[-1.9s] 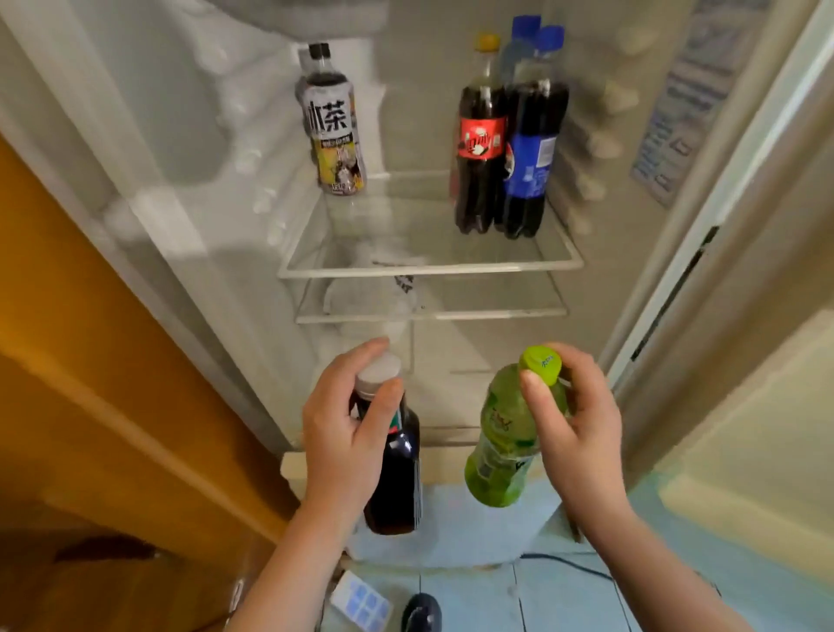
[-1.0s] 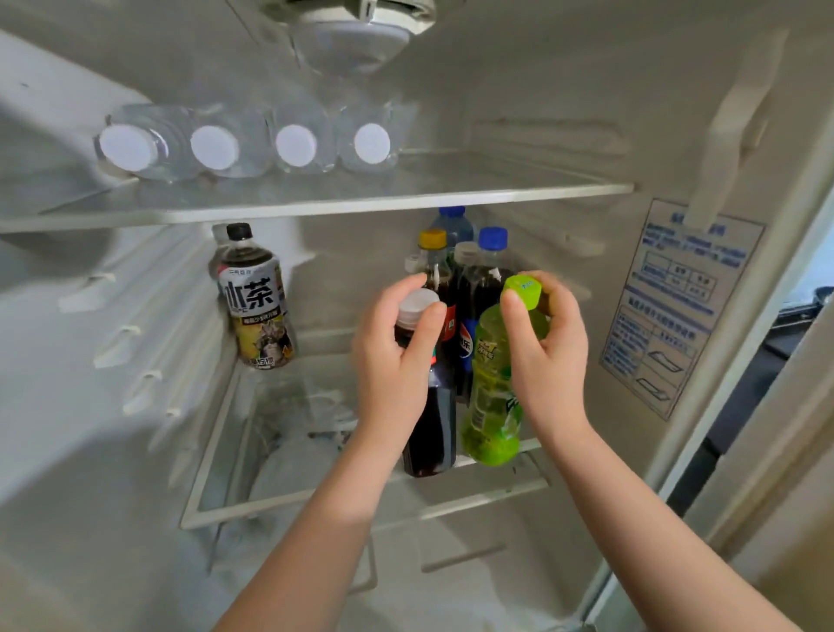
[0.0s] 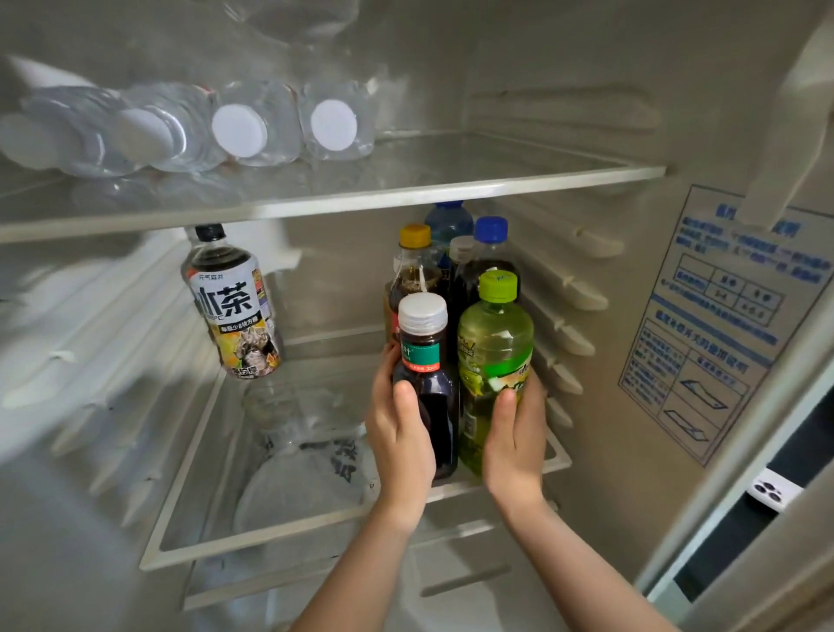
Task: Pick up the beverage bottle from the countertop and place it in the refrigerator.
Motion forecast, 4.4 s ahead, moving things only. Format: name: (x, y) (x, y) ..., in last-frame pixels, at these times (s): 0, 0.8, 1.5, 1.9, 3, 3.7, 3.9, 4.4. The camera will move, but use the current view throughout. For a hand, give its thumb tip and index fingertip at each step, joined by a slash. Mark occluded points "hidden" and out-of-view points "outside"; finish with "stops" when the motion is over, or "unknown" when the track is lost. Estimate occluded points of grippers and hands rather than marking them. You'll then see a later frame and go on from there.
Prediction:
left hand: (396, 379)/(396, 347) (393, 387)/(380, 355) outside outside unknown
right hand: (513, 375)/(504, 340) (520, 406)/(524, 374) outside unknown

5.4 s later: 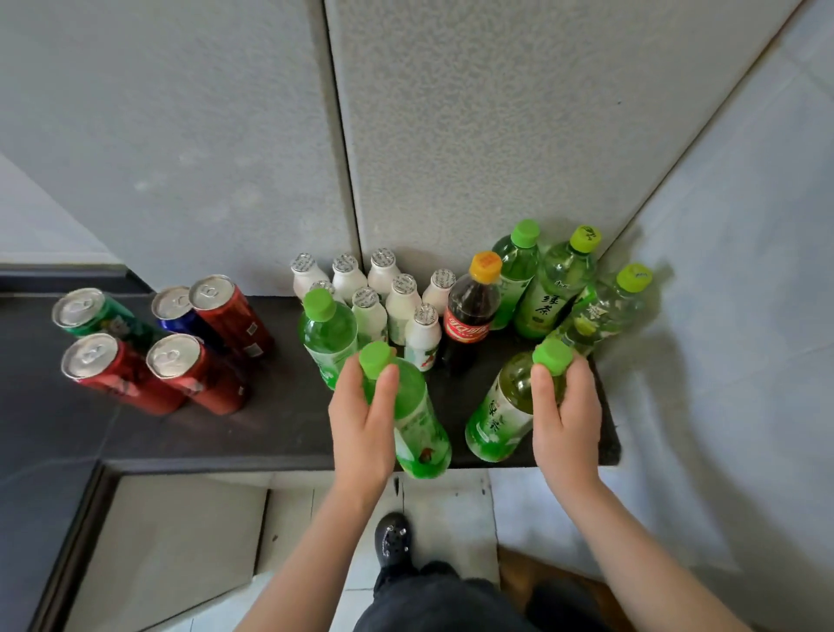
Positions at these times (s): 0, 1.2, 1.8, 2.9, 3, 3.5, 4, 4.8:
bright green bottle with white-green label: (407, 414) outside hidden hidden hidden hidden hidden hidden
amber green tea bottle with green cap: (515, 401) outside hidden hidden hidden hidden hidden hidden

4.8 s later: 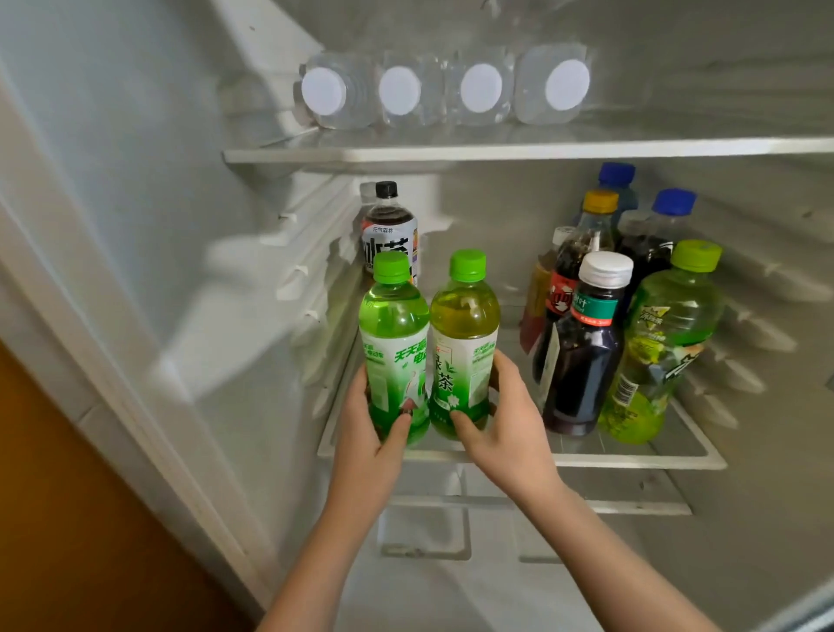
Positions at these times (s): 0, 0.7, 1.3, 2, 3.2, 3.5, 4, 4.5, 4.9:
bright green bottle with white-green label: (394, 349) (386, 311) (390, 337) stops
amber green tea bottle with green cap: (463, 345) (445, 308) (443, 322) stops
left hand: (413, 407)/(388, 353) (399, 364)/(372, 323) outside outside unknown
right hand: (450, 416)/(474, 347) (433, 376)/(464, 321) outside unknown

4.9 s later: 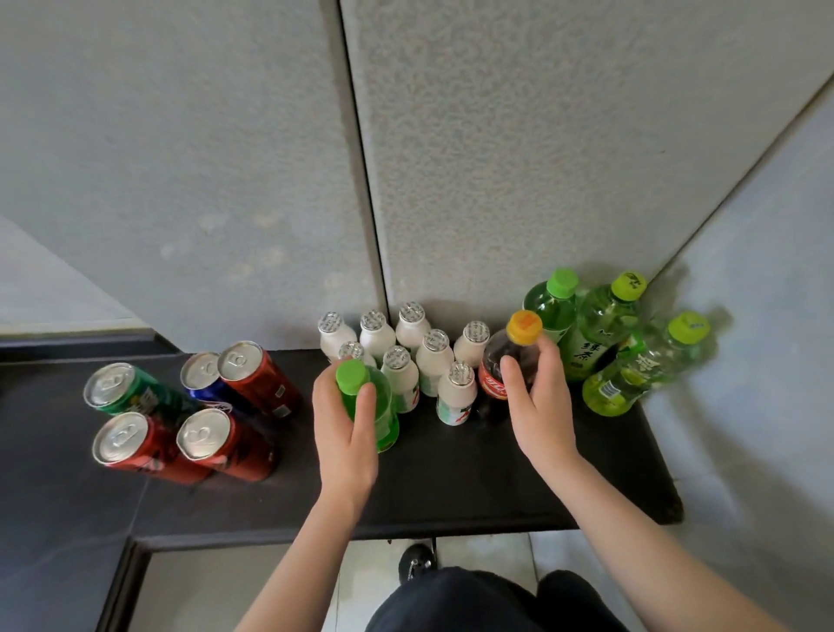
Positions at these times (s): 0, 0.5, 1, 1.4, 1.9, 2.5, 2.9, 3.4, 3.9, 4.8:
bright green bottle with white-green label: (371, 407) (366, 493) outside outside hidden hidden hidden hidden hidden hidden
Coca-Cola bottle with yellow cap: (504, 367) (523, 420) (409, 580) outside hidden hidden hidden hidden hidden hidden
left hand: (365, 387)/(356, 364) (307, 449)/(328, 430) outside outside unknown
right hand: (504, 357)/(520, 328) (538, 394)/(527, 365) (402, 553)/(381, 526) outside unknown

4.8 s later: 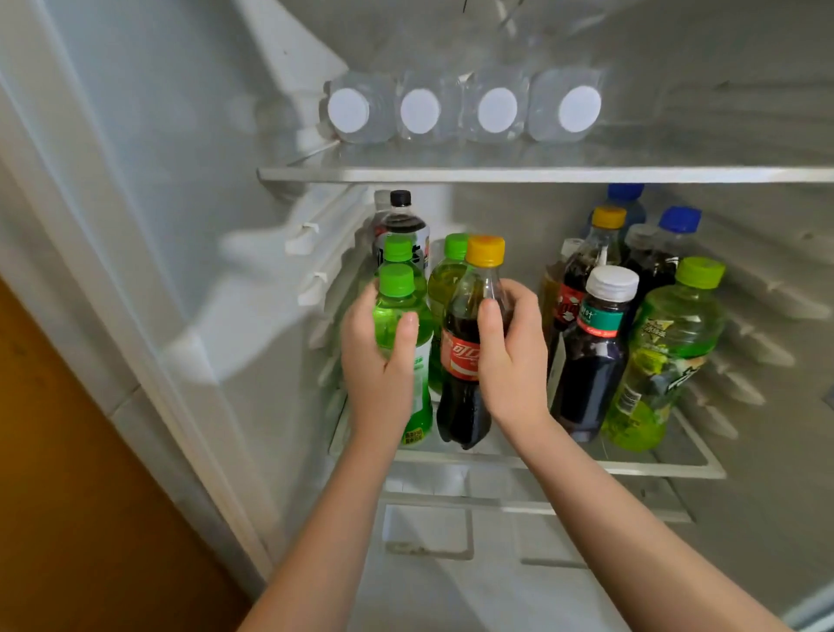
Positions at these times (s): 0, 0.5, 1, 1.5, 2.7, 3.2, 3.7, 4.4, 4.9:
bright green bottle with white-green label: (405, 354) (401, 346) (397, 319) (396, 319) hidden hidden hidden hidden hidden
Coca-Cola bottle with yellow cap: (470, 347) (465, 336) (453, 308) (452, 304) hidden hidden hidden hidden hidden
left hand: (410, 312)/(395, 273) (429, 371)/(385, 328) (420, 343)/(391, 317) (419, 392)/(387, 348) unknown
right hand: (485, 302)/(491, 280) (438, 411)/(474, 333) (429, 379)/(452, 322) (456, 412)/(483, 361) unknown

